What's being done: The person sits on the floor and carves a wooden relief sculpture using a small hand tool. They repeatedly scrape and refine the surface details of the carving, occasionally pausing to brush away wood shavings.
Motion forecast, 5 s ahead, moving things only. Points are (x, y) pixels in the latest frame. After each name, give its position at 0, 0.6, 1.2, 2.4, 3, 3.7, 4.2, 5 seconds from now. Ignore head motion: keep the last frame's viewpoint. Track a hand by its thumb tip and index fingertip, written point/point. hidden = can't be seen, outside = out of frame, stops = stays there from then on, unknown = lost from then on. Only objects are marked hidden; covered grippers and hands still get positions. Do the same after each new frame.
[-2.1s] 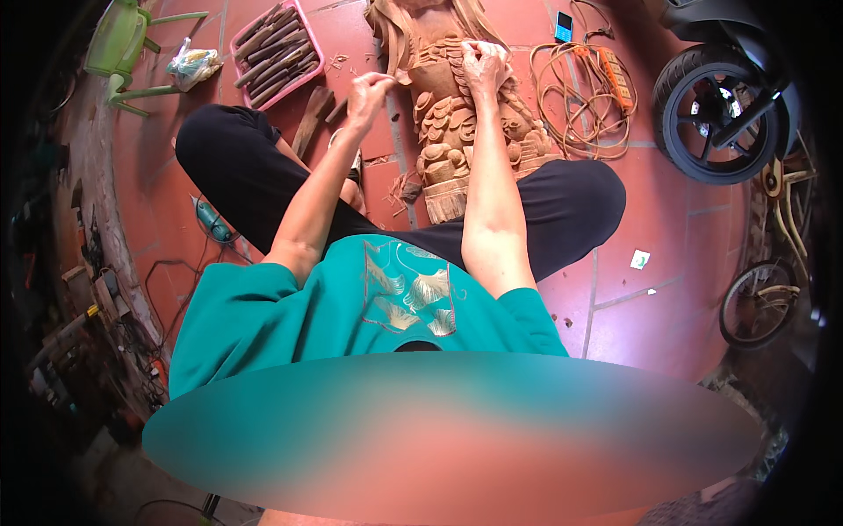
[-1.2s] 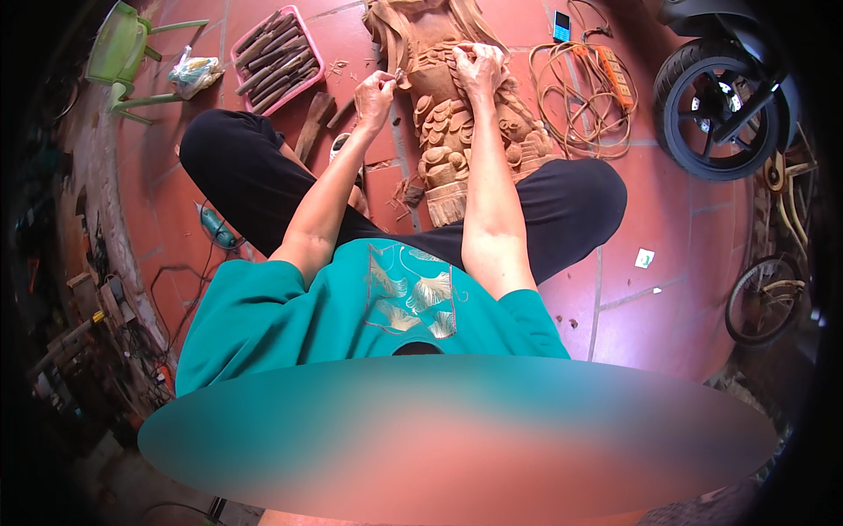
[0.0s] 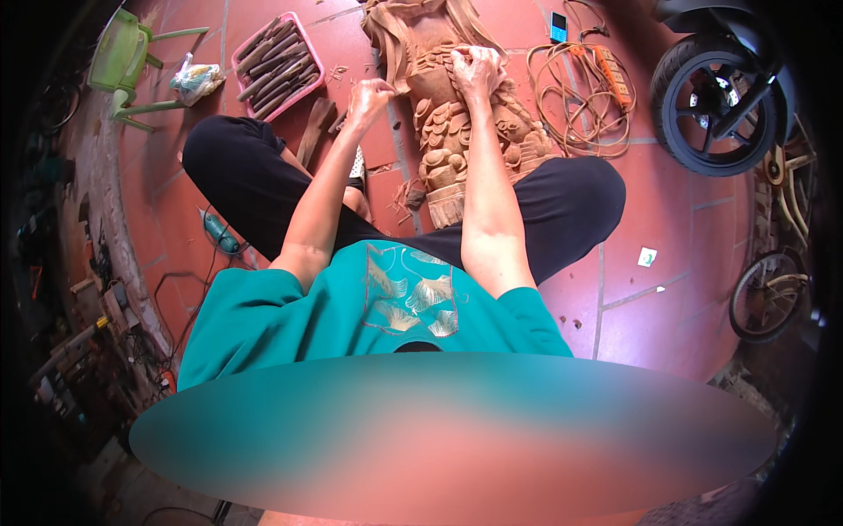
small scraping tool: (400, 89) hidden hidden hidden (405, 73) hidden hidden (395, 68)
left hand: (394, 93)/(393, 91) (401, 82)/(400, 83) (401, 82)/(398, 80) (381, 92)/(388, 91) (398, 75)/(399, 69) (390, 76)/(395, 73) (387, 89)/(393, 85) (385, 73)/(389, 65)

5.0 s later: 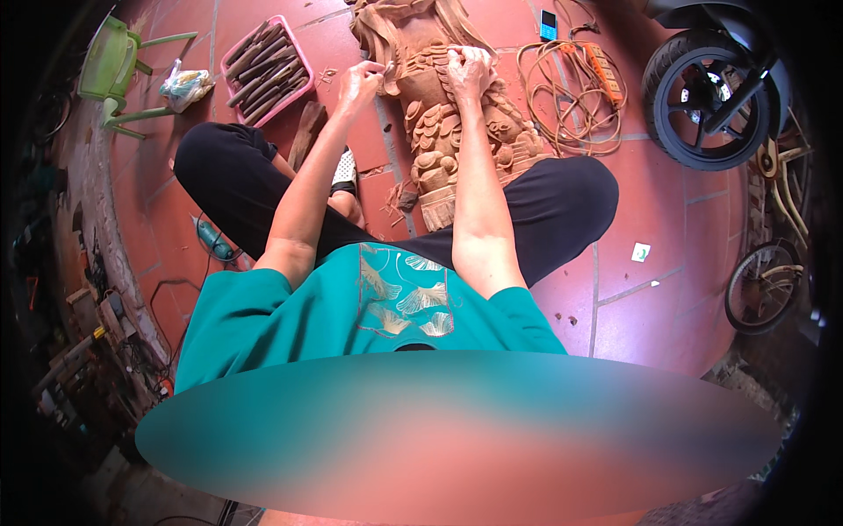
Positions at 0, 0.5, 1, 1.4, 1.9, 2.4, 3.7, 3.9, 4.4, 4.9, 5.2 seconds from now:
carved wooden statue: (436, 97) (443, 99) (443, 97) (440, 98) (444, 97) (445, 96) (447, 96) (448, 98) (452, 98) (461, 97) (450, 94)
small scraping tool: (389, 70) (428, 93) (427, 88) (430, 91) (439, 94) (441, 97) (433, 67) (433, 66) (433, 63) stops
left hand: (379, 75)/(383, 67) (417, 102)/(422, 93) (415, 99)/(423, 92) (422, 105)/(428, 97) (428, 105)/(436, 97) (426, 110)/(434, 103) (421, 79)/(428, 70) (434, 112)/(443, 102) (434, 109)/(437, 105) (435, 109)/(447, 103) (432, 68)/(437, 58)
right hand: (449, 52)/(451, 49) (455, 54)/(456, 51) (456, 53)/(456, 50) (454, 53)/(454, 50) (463, 54)/(459, 51) (469, 55)/(465, 51) (473, 52)/(466, 47) (477, 56)/(469, 49) (482, 56)/(475, 47) (498, 57)/(495, 47) (496, 54)/(492, 51)

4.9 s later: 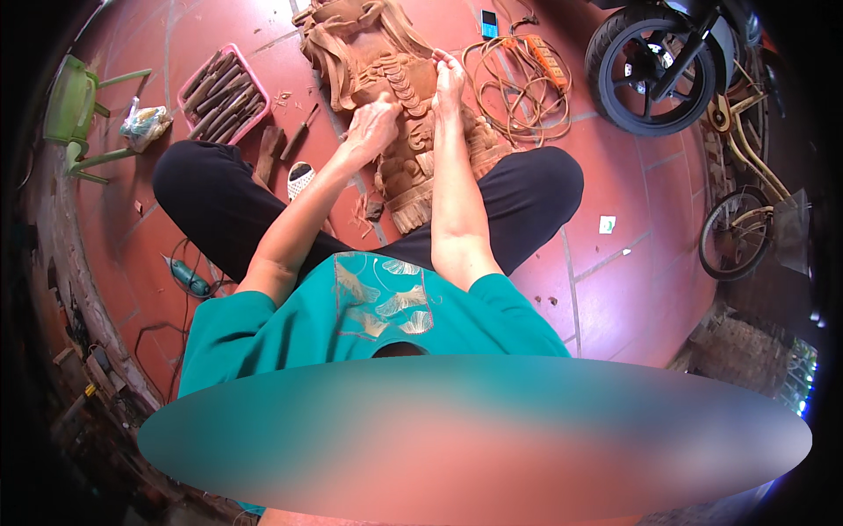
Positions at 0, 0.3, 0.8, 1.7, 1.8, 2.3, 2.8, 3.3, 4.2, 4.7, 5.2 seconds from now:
small scraping tool: (378, 70) (378, 68) (424, 64) (413, 77) (412, 78) (410, 78) (413, 71) (411, 102) (411, 86) (416, 103) (401, 82)
left hand: (386, 117)/(396, 109) (378, 77)/(382, 67) (403, 68)/(406, 58) (386, 70)/(384, 69) (382, 70)/(380, 68) (385, 71)/(382, 70) (381, 69)/(382, 68) (384, 70)/(384, 68) (383, 69)/(383, 67) (385, 68)/(385, 67) (379, 71)/(376, 69)
right hand: (439, 58)/(436, 50) (438, 56)/(434, 54) (434, 64)/(428, 62) (415, 75)/(419, 73) (415, 82)/(420, 79) (414, 79)/(416, 77) (418, 74)/(418, 71) (421, 102)/(417, 97) (413, 86)/(415, 84) (425, 103)/(424, 101) (405, 84)/(407, 80)

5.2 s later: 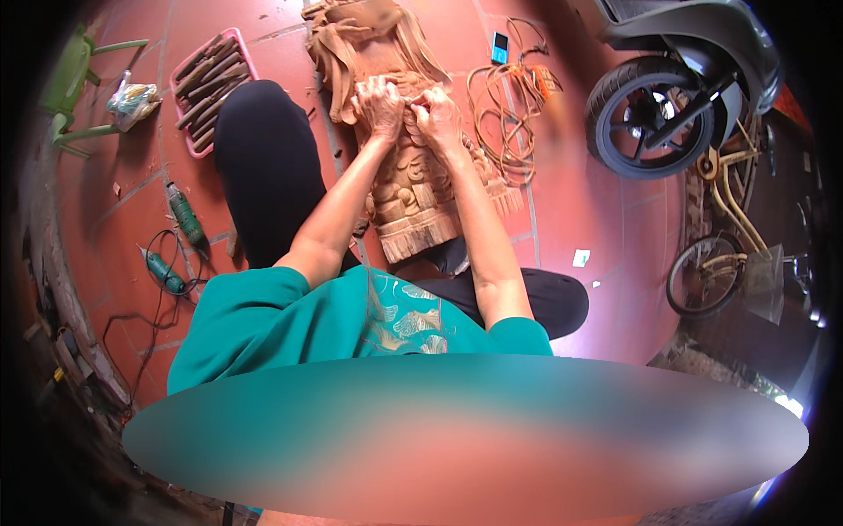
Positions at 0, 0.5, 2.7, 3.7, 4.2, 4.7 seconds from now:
small scraping tool: (412, 103) (424, 119) (426, 97) (424, 93) (421, 94) (433, 85)
right hand: (415, 106)/(418, 102) (432, 122)/(432, 119) (432, 99)/(434, 99) (430, 96)/(432, 96) (428, 96)/(430, 95) (435, 90)/(438, 88)

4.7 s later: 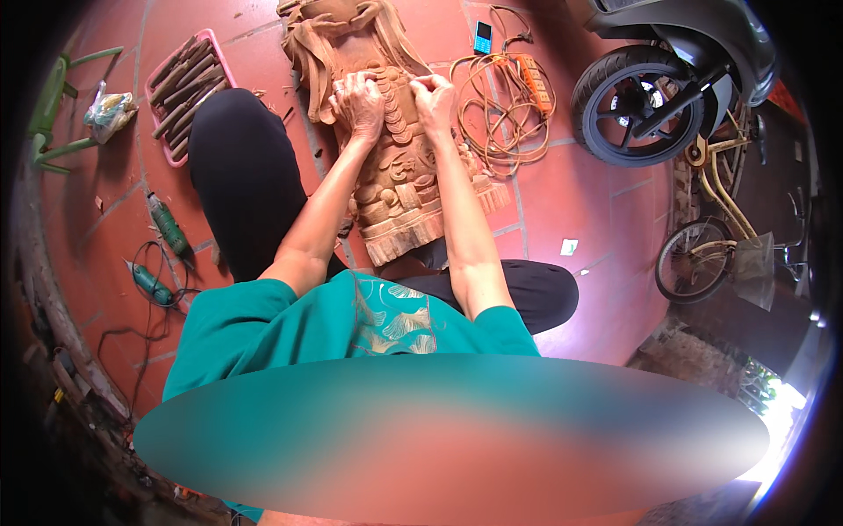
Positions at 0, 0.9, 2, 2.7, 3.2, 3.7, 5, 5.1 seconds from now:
small scraping tool: (410, 78) (415, 72) (419, 73) (430, 87) (421, 80) (422, 78) (425, 88) (427, 91)
right hand: (412, 83)/(415, 81) (420, 76)/(423, 76) (423, 75)/(425, 75) (433, 88)/(435, 90) (428, 78)/(428, 79) (421, 74)/(425, 78) (431, 94)/(430, 95) (430, 101)/(429, 101)

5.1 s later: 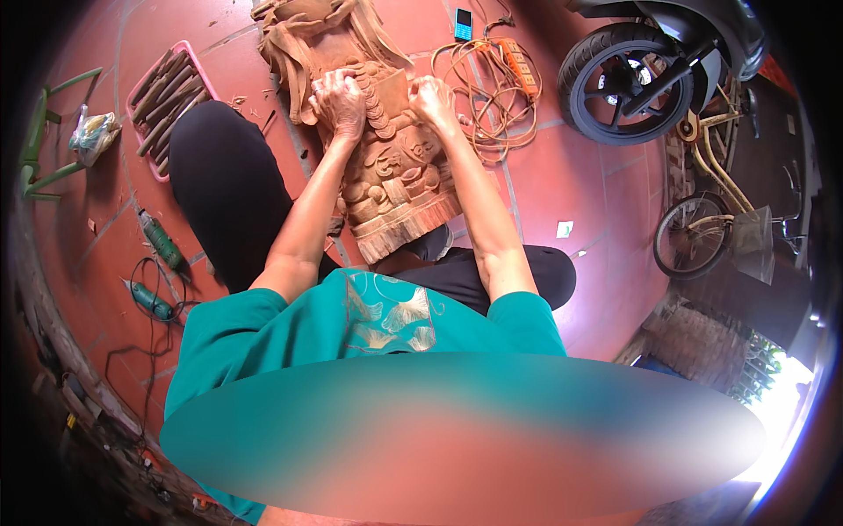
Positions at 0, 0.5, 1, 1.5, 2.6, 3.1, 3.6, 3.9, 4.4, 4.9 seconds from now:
small scraping tool: (408, 82) (409, 104) (408, 72) (406, 77) (398, 92) (400, 84) (402, 72) (402, 72) (406, 65) (409, 70)
right hand: (412, 92)/(410, 92) (412, 101)/(415, 101) (406, 71)/(411, 74) (408, 79)/(411, 80) (402, 95)/(405, 92) (402, 88)/(404, 86) (404, 77)/(406, 72) (408, 90)/(406, 76) (413, 83)/(409, 71) (414, 83)/(408, 76)

